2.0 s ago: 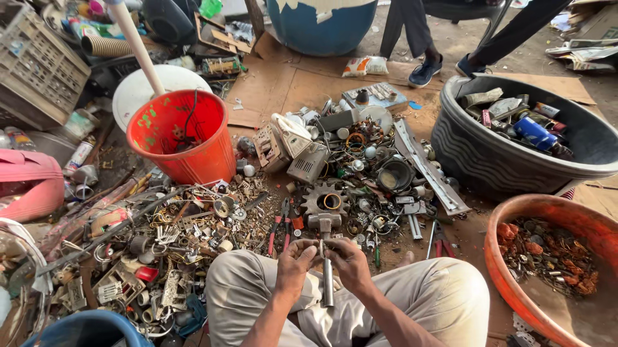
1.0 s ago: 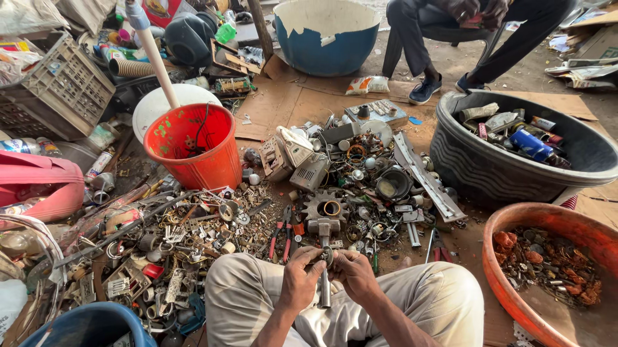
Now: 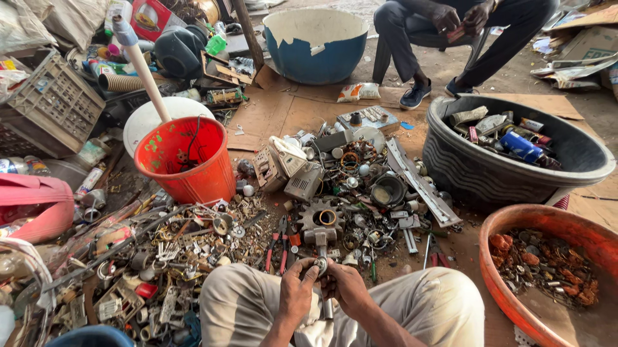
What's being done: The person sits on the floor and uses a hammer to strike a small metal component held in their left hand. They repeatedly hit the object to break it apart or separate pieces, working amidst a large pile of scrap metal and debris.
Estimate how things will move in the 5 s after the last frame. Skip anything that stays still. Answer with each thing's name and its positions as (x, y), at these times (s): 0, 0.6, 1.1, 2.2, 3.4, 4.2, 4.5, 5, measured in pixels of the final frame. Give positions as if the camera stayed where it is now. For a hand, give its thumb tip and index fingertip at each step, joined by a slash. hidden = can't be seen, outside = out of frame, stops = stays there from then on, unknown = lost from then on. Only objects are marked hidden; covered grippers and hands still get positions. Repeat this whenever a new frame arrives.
small round metal component: (321, 265) (306, 244) (297, 224) stops
left hand: (317, 268)/(318, 264) (299, 242)/(302, 239) (294, 227)/(292, 224) (293, 223)/(295, 224) (280, 248)/(272, 253) (277, 256)/(277, 251) (281, 254)/(279, 251) (283, 256)/(283, 252)
right hand: (330, 259)/(322, 274) (316, 244)/(312, 240) (312, 258)/(311, 256) (307, 257)/(308, 257) (308, 262)/(309, 260) (279, 263)/(278, 262) stops

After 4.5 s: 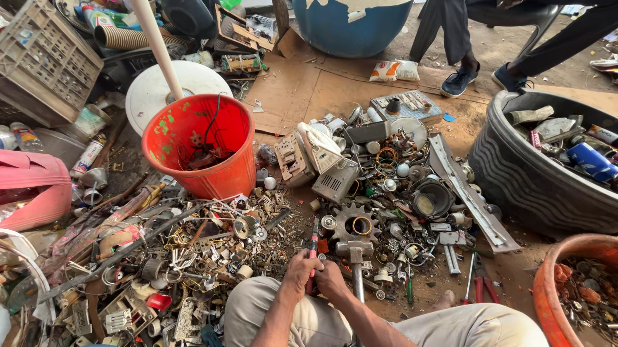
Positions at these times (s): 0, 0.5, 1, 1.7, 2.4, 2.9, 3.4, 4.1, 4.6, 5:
steel hammer: (356, 274) (356, 274) (356, 274) (356, 274) (356, 274) (360, 275) (356, 229) (352, 221) (353, 226) (482, 222)
red-handled pliers: (313, 253) (317, 252) (318, 254) (321, 256) (322, 247) (323, 249) (322, 248) (320, 241) (320, 244) (321, 253)
left hand: (319, 267)/(316, 261) (321, 268)/(320, 262) (322, 271)/(322, 266) (324, 254)/(326, 254) (326, 259)/(312, 245) (326, 259)/(311, 246) (323, 262)/(314, 246) (324, 256)/(312, 245) (322, 265)/(313, 252) (323, 269)/(313, 252)
right hand: (312, 268)/(310, 274) (315, 266)/(311, 271) (328, 261)/(319, 266) (323, 260)/(316, 266) (347, 279)/(355, 263) (354, 268)/(355, 273) (354, 245)/(360, 238) (357, 237)/(364, 237) (350, 240)/(361, 237) (420, 224)/(415, 217)

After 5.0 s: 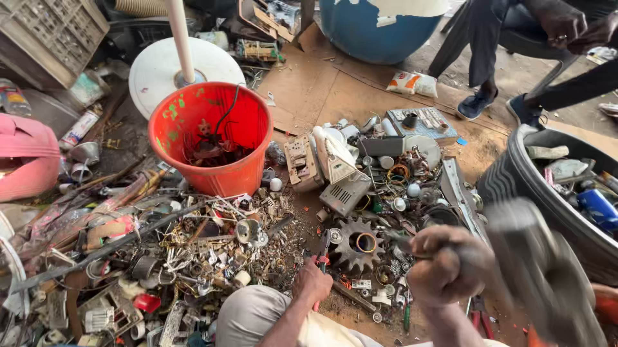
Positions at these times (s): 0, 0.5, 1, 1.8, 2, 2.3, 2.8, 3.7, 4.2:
steel hammer: (517, 265) (401, 202) (362, 223) (409, 206) (535, 286) (355, 226) (365, 292) (335, 305) (335, 305)
small round metal component: (334, 235) (332, 227) (331, 223) (332, 230) (333, 230) (325, 224) (312, 214) stops
red-handled pliers: (322, 260) (319, 253) (320, 248) (319, 256) (320, 255) (319, 249) (301, 251) (303, 258) (303, 258)
left hand: (322, 277)/(312, 258) (320, 271)/(315, 253) (321, 266)/(312, 250) (322, 272)/(306, 252) (321, 274)/(308, 254) (318, 272)/(310, 257) (311, 260)/(294, 248) (308, 213)/(306, 215) (301, 200)/(303, 206)
right hand: (446, 255)/(443, 248) (381, 227)/(377, 229) (364, 247)/(365, 248) (393, 228)/(391, 229) (446, 268)/(437, 246) (358, 258)/(366, 259) (357, 315)/(362, 321) (344, 263)/(346, 259) (316, 228)/(318, 226)

